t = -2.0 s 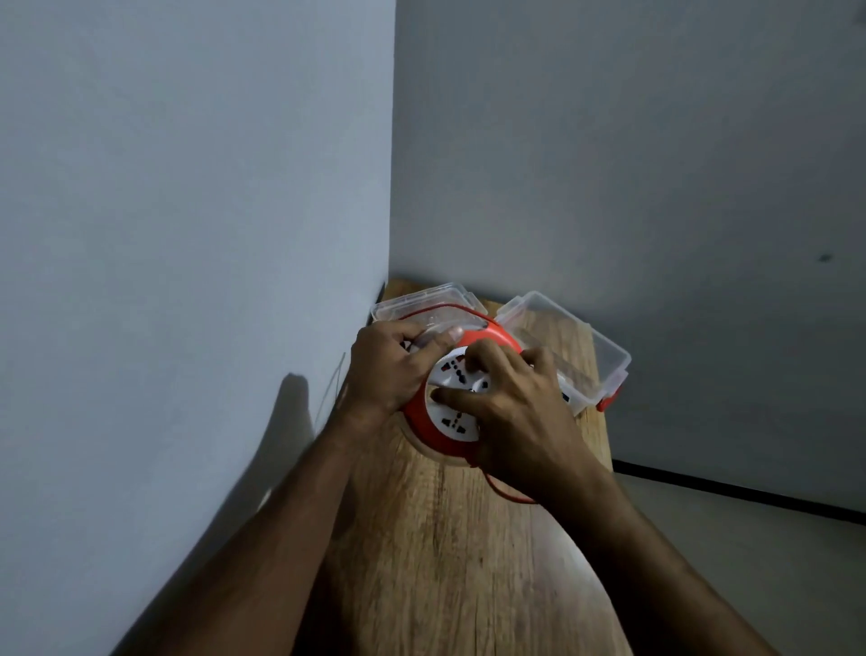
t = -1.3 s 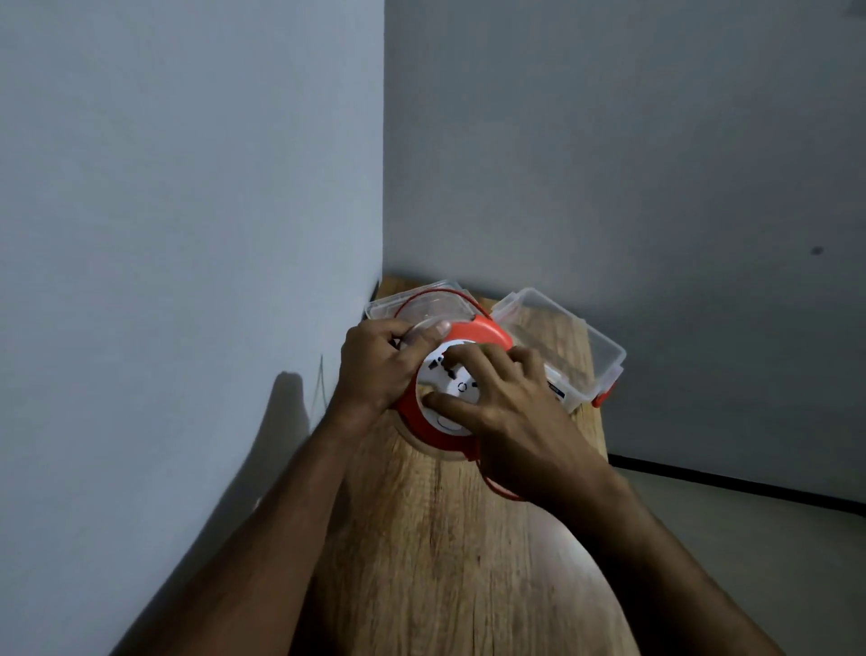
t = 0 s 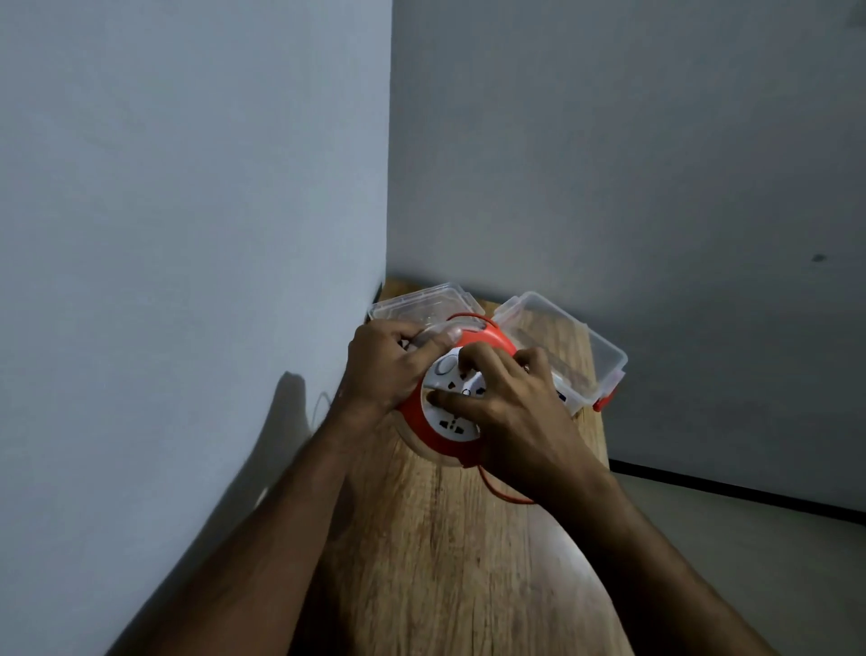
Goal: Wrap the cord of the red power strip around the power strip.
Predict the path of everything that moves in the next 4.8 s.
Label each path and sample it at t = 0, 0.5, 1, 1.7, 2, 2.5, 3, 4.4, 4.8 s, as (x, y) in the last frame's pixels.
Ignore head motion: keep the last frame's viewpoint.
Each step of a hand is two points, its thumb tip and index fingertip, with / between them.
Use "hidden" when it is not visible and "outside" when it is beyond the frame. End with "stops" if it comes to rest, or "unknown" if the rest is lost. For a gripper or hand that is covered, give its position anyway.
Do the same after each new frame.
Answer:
right hand: (460, 452)/(435, 383) (434, 390)/(471, 350) (462, 458)/(439, 389) (447, 403)/(467, 359) (476, 464)/(441, 395) (437, 396)/(477, 351) (470, 460)/(440, 393) (480, 453)/(445, 384) (449, 433)/(452, 361)

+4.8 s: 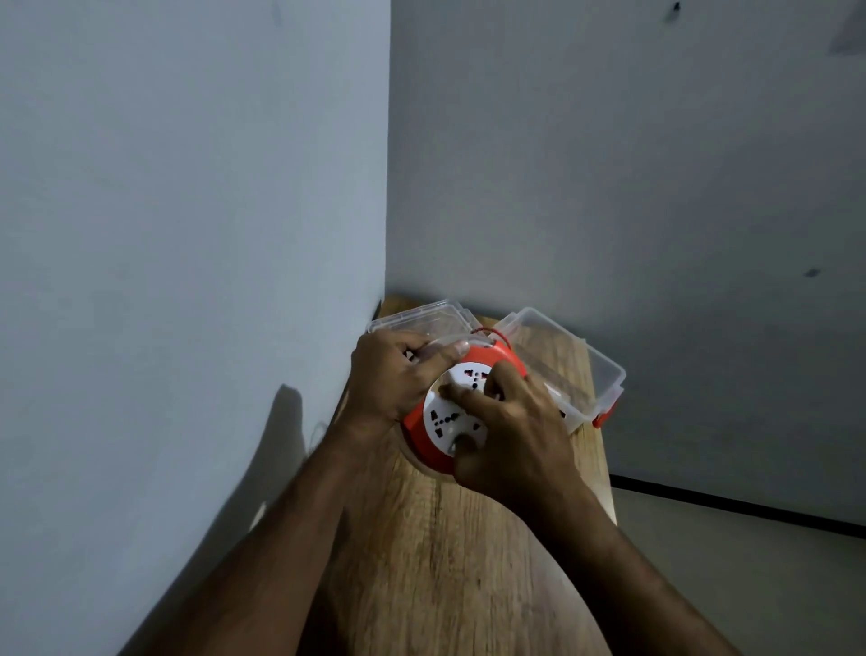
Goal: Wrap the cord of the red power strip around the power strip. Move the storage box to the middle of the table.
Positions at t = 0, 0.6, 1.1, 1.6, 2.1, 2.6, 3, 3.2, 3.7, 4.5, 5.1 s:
red and white round power strip: (467, 408) (463, 407) (463, 409) (476, 403) (470, 409) (470, 409) (468, 389) (468, 393) (430, 448) (383, 512) (380, 517)
left hand: (459, 338)/(447, 351) (450, 335)/(442, 351) (457, 338)/(446, 349) (459, 334)/(451, 344) (464, 337)/(451, 353) (465, 336)/(449, 350) (442, 319)/(438, 332) (439, 326)/(434, 355) (400, 402)/(400, 394) (363, 479)/(360, 459) (363, 477)/(357, 453)
right hand: (447, 452)/(450, 380) (470, 461)/(440, 407) (449, 461)/(442, 385) (439, 408)/(478, 364) (465, 473)/(442, 405) (452, 452)/(456, 382) (543, 363)/(544, 354) (525, 367)/(524, 348) (462, 428)/(472, 405) (412, 488)/(414, 465) (417, 490)/(431, 462)

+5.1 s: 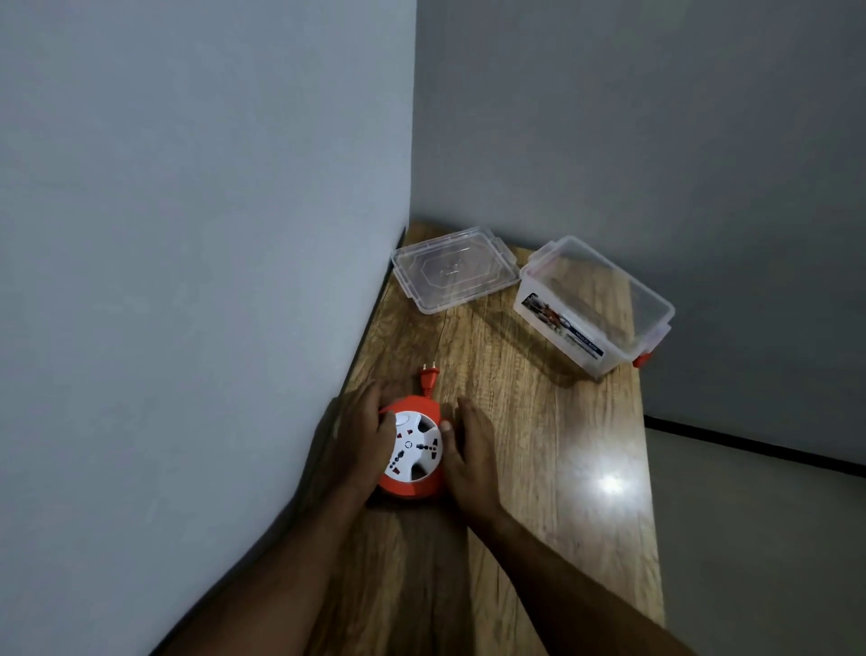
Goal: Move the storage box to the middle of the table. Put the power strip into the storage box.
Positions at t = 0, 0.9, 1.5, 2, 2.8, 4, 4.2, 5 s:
red and white round power strip: (409, 446) (423, 448) (423, 448) (423, 448) (423, 448) (408, 449) (405, 448) (402, 393)
clear storage box with red latches: (591, 307) (601, 298) (596, 302) (586, 338) (577, 426) stops
left hand: (392, 407)/(385, 384) (547, 249)/(532, 235) (555, 247)/(555, 255) (527, 295)/(527, 289) (508, 401)/(510, 386) (356, 415)/(335, 397) (380, 431)/(360, 410) (349, 386)/(349, 364)
right hand: (446, 422)/(461, 395) (648, 319)/(687, 312) (646, 330)/(673, 310) (652, 352)/(668, 327) (653, 438)/(663, 400) (418, 394)/(424, 375) (415, 417)/(430, 402) (411, 362)/(428, 312)

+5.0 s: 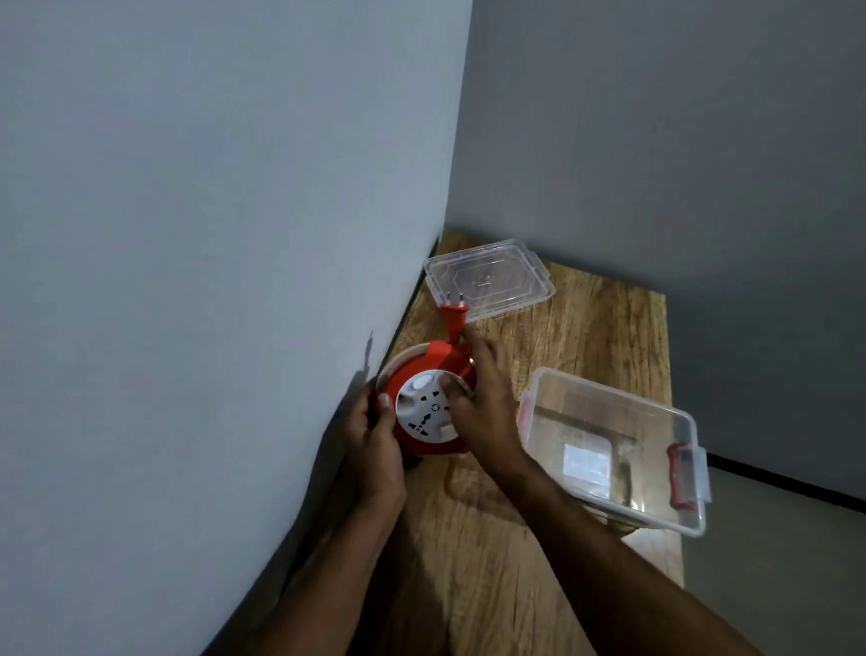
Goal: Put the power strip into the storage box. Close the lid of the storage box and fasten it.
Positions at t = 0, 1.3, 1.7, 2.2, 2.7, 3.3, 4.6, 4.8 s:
red and white round power strip: (432, 403) (605, 461) (603, 461) (592, 458) (582, 452) stops
clear plastic lid: (489, 280) (489, 280) (489, 280) (489, 280) (489, 280) (487, 278) (587, 320) (595, 347)
left hand: (381, 392)/(381, 371) (594, 412)/(582, 408) (602, 414)/(577, 411) (576, 410)/(570, 395) (524, 327)/(518, 314) (462, 272)/(433, 281) (530, 303)/(523, 284) (524, 333)/(513, 305)
right hand: (443, 373)/(464, 324) (663, 435)/(670, 423) (656, 452)/(668, 452) (652, 454)/(656, 456) (609, 332)/(622, 314) (540, 258)/(549, 251) (672, 361)/(679, 323) (690, 387)/(700, 356)

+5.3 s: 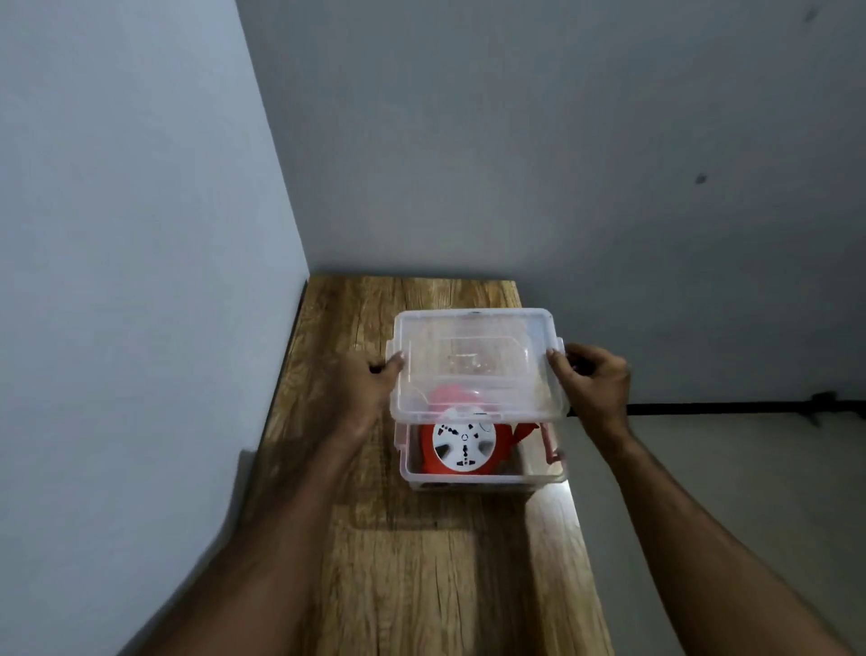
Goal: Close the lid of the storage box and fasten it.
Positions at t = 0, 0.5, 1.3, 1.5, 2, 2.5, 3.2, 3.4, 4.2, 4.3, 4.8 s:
clear storage box with red latches: (479, 436) (479, 436) (479, 436) (477, 435) (453, 431) stops
clear plastic lid: (478, 364) (481, 425) (482, 428) (477, 426) (452, 422) stops
left hand: (401, 355)/(393, 384) (413, 409)/(396, 441) (410, 409)/(404, 432) (439, 412)/(414, 366) (457, 428)/(428, 380) (454, 429)/(429, 383) (396, 401)/(397, 413) (394, 402)/(380, 403) (445, 417)/(420, 378) (446, 419)/(421, 378) (410, 413)/(393, 410)
right hand: (551, 352)/(558, 350) (551, 411)/(559, 427) (552, 415)/(548, 416) (545, 411)/(533, 416) (525, 410)/(527, 420) (448, 441)/(472, 393) (462, 415)/(471, 380) (462, 415)/(470, 379) (452, 416)/(469, 388) (455, 417)/(474, 389) (486, 407)/(501, 399)

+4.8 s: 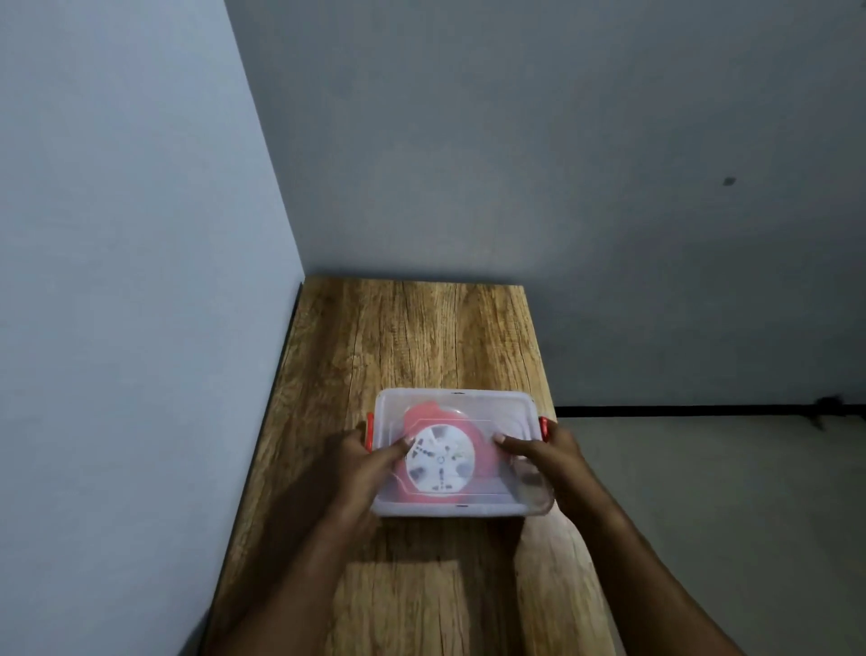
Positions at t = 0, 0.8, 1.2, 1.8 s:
clear storage box with red latches: (460, 456) (437, 311) (431, 285) (430, 281)
clear plastic lid: (460, 450) (437, 304) (431, 278) (430, 273)
left hand: (413, 443)/(394, 436) (396, 296)/(393, 300) (394, 273)/(396, 278) (424, 290)/(409, 269)
right hand: (496, 438)/(511, 425) (467, 293)/(472, 294) (458, 269)/(462, 276) (433, 277)/(450, 268)

